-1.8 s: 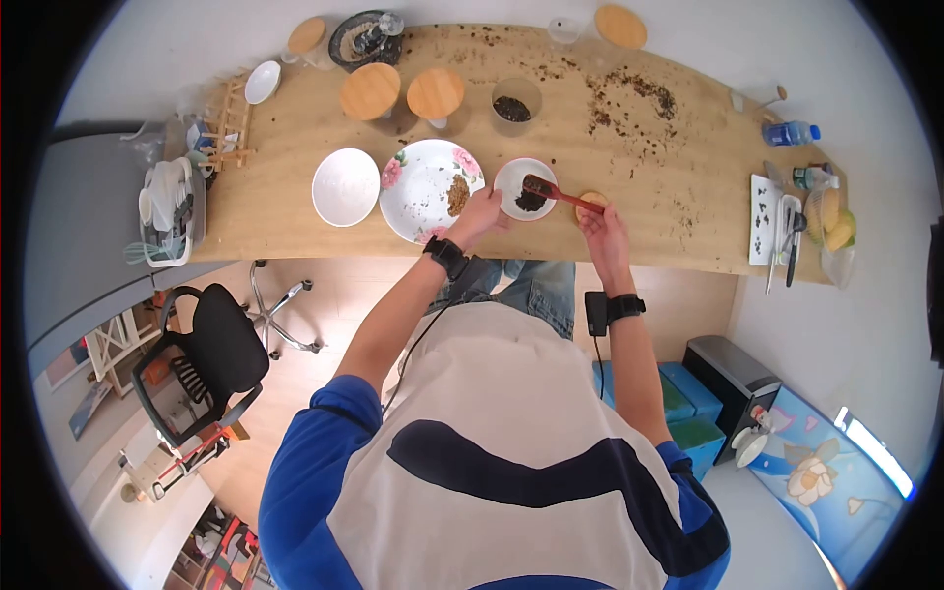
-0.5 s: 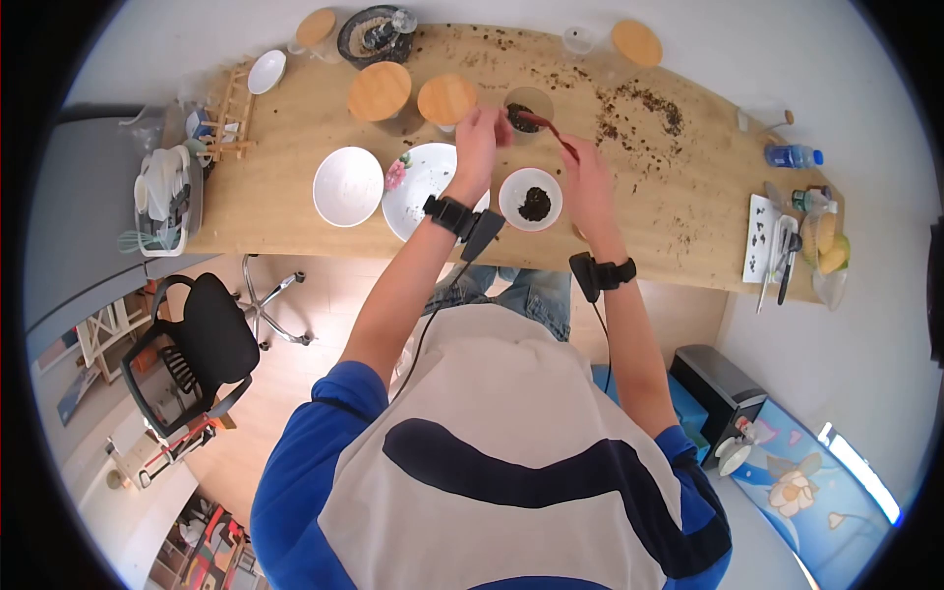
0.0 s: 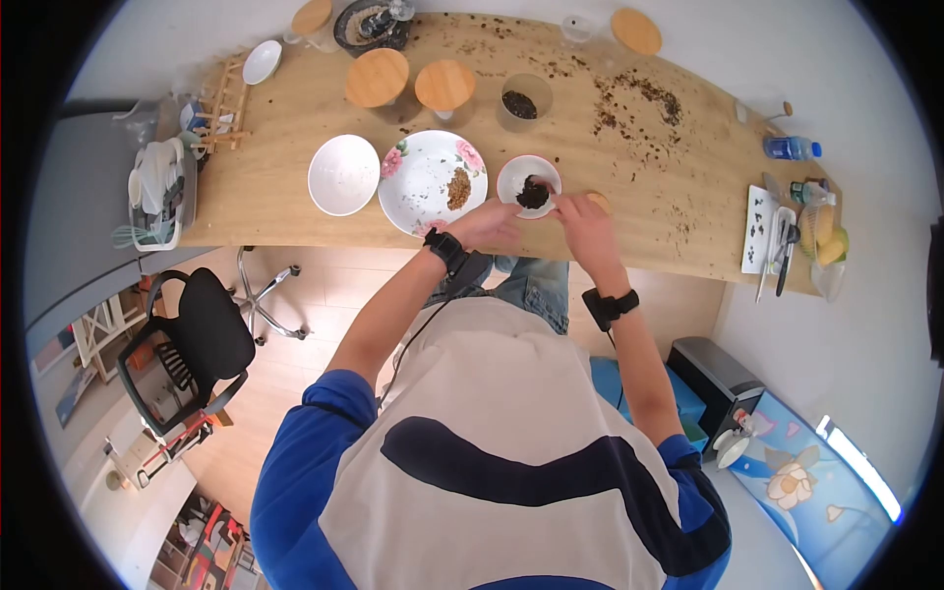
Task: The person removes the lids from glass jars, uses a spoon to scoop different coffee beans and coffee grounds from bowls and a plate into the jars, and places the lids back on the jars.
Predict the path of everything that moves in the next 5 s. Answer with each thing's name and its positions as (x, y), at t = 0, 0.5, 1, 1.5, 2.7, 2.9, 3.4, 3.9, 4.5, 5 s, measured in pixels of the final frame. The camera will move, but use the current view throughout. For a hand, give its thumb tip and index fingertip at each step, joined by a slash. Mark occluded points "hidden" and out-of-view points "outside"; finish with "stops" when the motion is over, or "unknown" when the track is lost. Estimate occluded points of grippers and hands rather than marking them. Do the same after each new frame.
red wooden spoon: (549, 187) (545, 188) (544, 172) (555, 173) (551, 162) (551, 162) (561, 135) (549, 116) (538, 159) (563, 171)
small white bowl with red rim: (529, 186) (533, 184) (529, 170) (520, 160) (522, 159) (520, 158) (510, 161) (501, 157) (514, 156) (519, 155)
left hand: (522, 207)/(522, 211) (512, 196)/(511, 178) (504, 179)/(504, 153) (499, 175)/(497, 138) (497, 174)/(502, 146) (496, 174)/(503, 147) (487, 174)/(493, 153) (479, 173)/(483, 150) (492, 174)/(493, 142) (499, 173)/(499, 141)
right hand: (557, 211)/(562, 200) (555, 214)/(560, 200) (554, 209)/(558, 193) (591, 177)/(584, 178) (600, 172)/(584, 170) (601, 172)/(585, 170) (614, 147)/(598, 146) (564, 147)/(565, 133) (556, 193)/(555, 179) (572, 180)/(579, 175)

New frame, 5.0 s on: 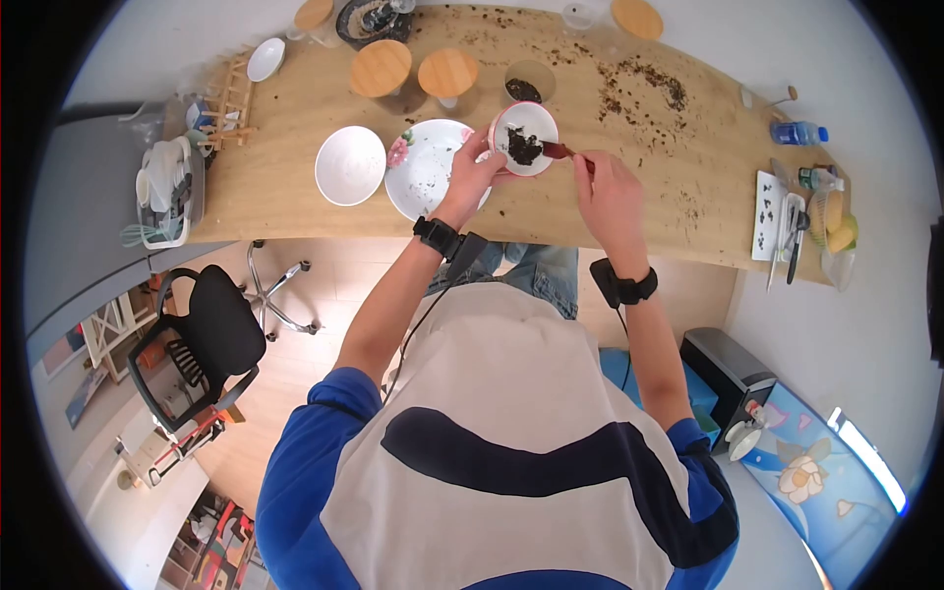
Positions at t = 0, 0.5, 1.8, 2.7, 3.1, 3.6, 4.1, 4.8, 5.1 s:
red wooden spoon: (568, 153) (560, 145) (554, 146) (570, 91) (556, 137) (541, 152) (563, 138) (560, 145) (549, 152)
left hand: (505, 158)/(504, 127) (509, 157)/(504, 123) (496, 156)/(500, 128) (485, 158)/(489, 135) (490, 159)/(488, 129) (494, 159)/(497, 128) (494, 159)/(491, 124) (498, 164)/(494, 126) (504, 171)/(493, 128)
right hand: (577, 162)/(584, 157) (582, 153)/(588, 149) (607, 149)/(586, 148) (601, 101)/(594, 97) (574, 161)/(578, 144) (562, 176)/(559, 160) (577, 158)/(578, 146) (565, 158)/(569, 150) (579, 142)/(573, 148)

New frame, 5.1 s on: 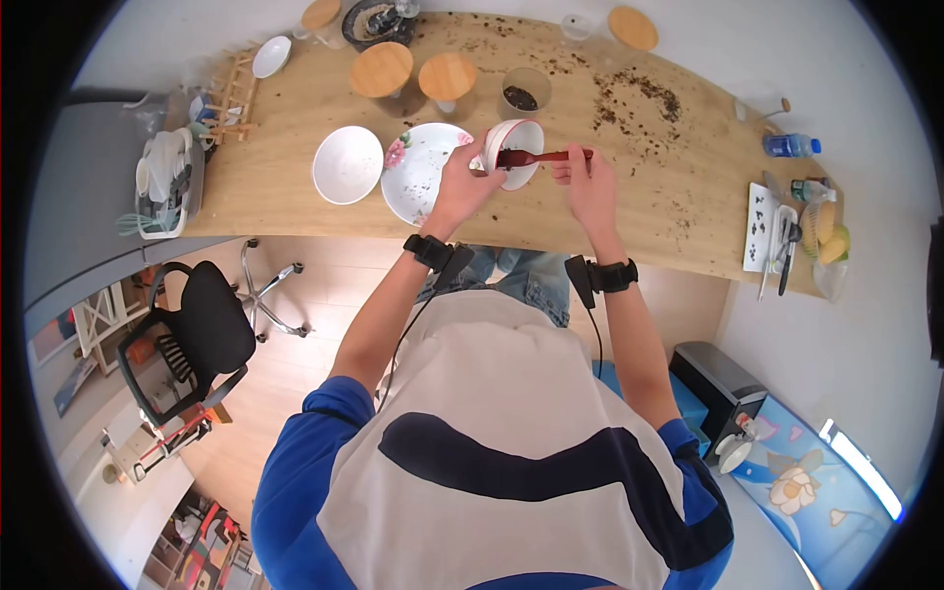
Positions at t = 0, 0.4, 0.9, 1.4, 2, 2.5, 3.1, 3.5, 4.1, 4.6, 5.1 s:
red wooden spoon: (543, 156) (532, 149) (537, 142) (560, 128) (547, 107) (514, 149) (518, 142) (545, 137) (524, 145) (527, 140) (533, 142)
small white bowl with red rim: (513, 153) (507, 147) (509, 142) (500, 140) (490, 138) (497, 137) (499, 136) (497, 139) (498, 145) (499, 142) (492, 132)
left hand: (498, 174)/(489, 132) (495, 168)/(483, 125) (485, 160)/(485, 126) unknown
right hand: (572, 146)/(567, 153) (578, 146)/(560, 151) (589, 146)/(571, 147) (613, 137)/(593, 135) (559, 140)/(560, 123) (527, 187)/(525, 169) (537, 181)/(533, 161) (553, 161)/(556, 149) (571, 136)/(554, 144) (583, 145)/(562, 145) (587, 146)/(569, 146)

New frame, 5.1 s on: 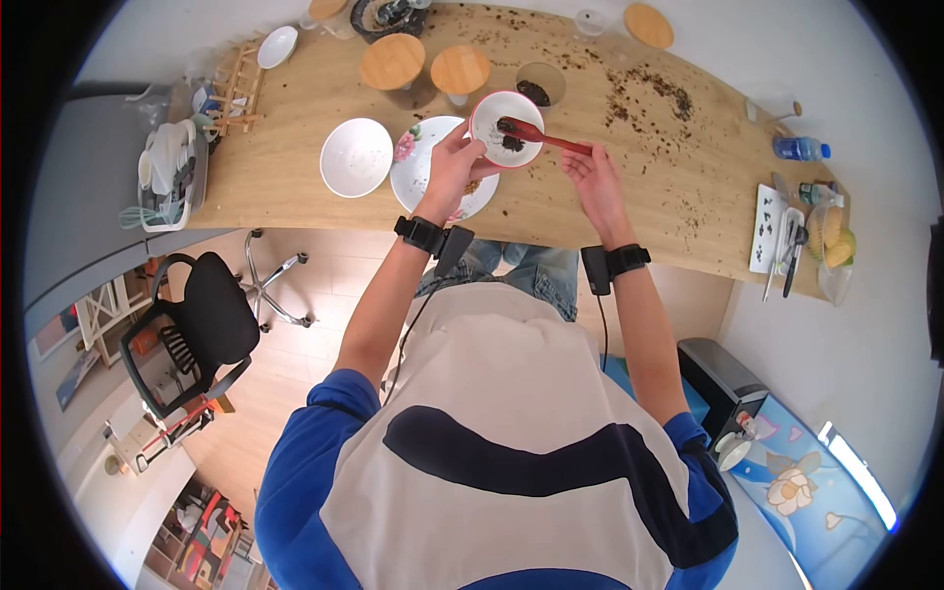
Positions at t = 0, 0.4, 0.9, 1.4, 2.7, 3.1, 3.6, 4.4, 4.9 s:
red wooden spoon: (546, 139) (582, 97) (531, 130) (546, 151) (538, 150) (536, 138) (541, 135) (566, 97) (531, 153)
left hand: (483, 145)/(483, 119) (470, 148)/(471, 124) (477, 146)/(474, 117) (485, 150)/(477, 116) (498, 158)/(484, 117) (497, 159)/(483, 118) (481, 151)/(482, 124) (472, 142)/(475, 119) (485, 152)/(488, 120)
right hand: (601, 144)/(582, 144) (627, 110)/(612, 107) (555, 163)/(551, 142) (555, 165)/(562, 152) (572, 147)/(567, 149) (587, 140)/(569, 142) (595, 142)/(578, 142) (585, 124)/(587, 108) (549, 185)/(548, 167)

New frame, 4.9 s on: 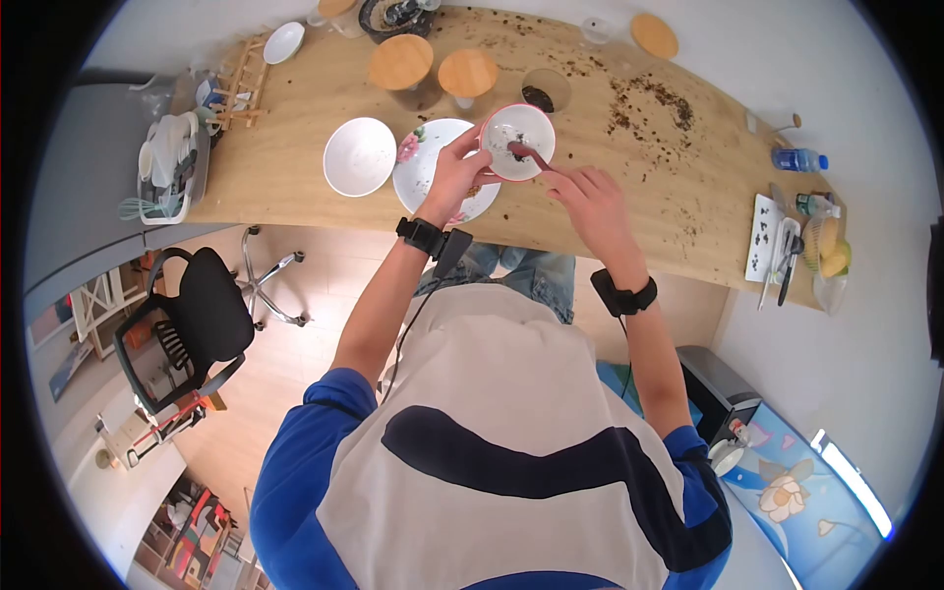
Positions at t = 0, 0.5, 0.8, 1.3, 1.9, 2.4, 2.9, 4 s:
red wooden spoon: (537, 158) (546, 157) (554, 154) (546, 150) (576, 134) (584, 107) (567, 189) (562, 176)
small white bowl with red rim: (518, 142) (519, 144) (527, 151) (518, 151) (515, 142) (514, 147) (549, 187) (542, 185)
round bamboo jar lid: (600, 207) (600, 207) (600, 207) (600, 207) (600, 207) (600, 207) (600, 207) (645, 107)
left hand: (491, 156)/(494, 124) (498, 157)/(494, 122) (505, 168)/(503, 124) (499, 170)/(494, 124) (489, 156)/(497, 130) (487, 161)/(493, 137) (527, 194)/(540, 178) (495, 159)/(499, 168)
right hand: (553, 190)/(553, 172) (562, 181)/(566, 167) (577, 158)/(580, 155) (592, 147)/(575, 151) (624, 151)/(605, 147) (609, 136)/(607, 127) (607, 183)/(599, 188) (649, 105)/(654, 108)

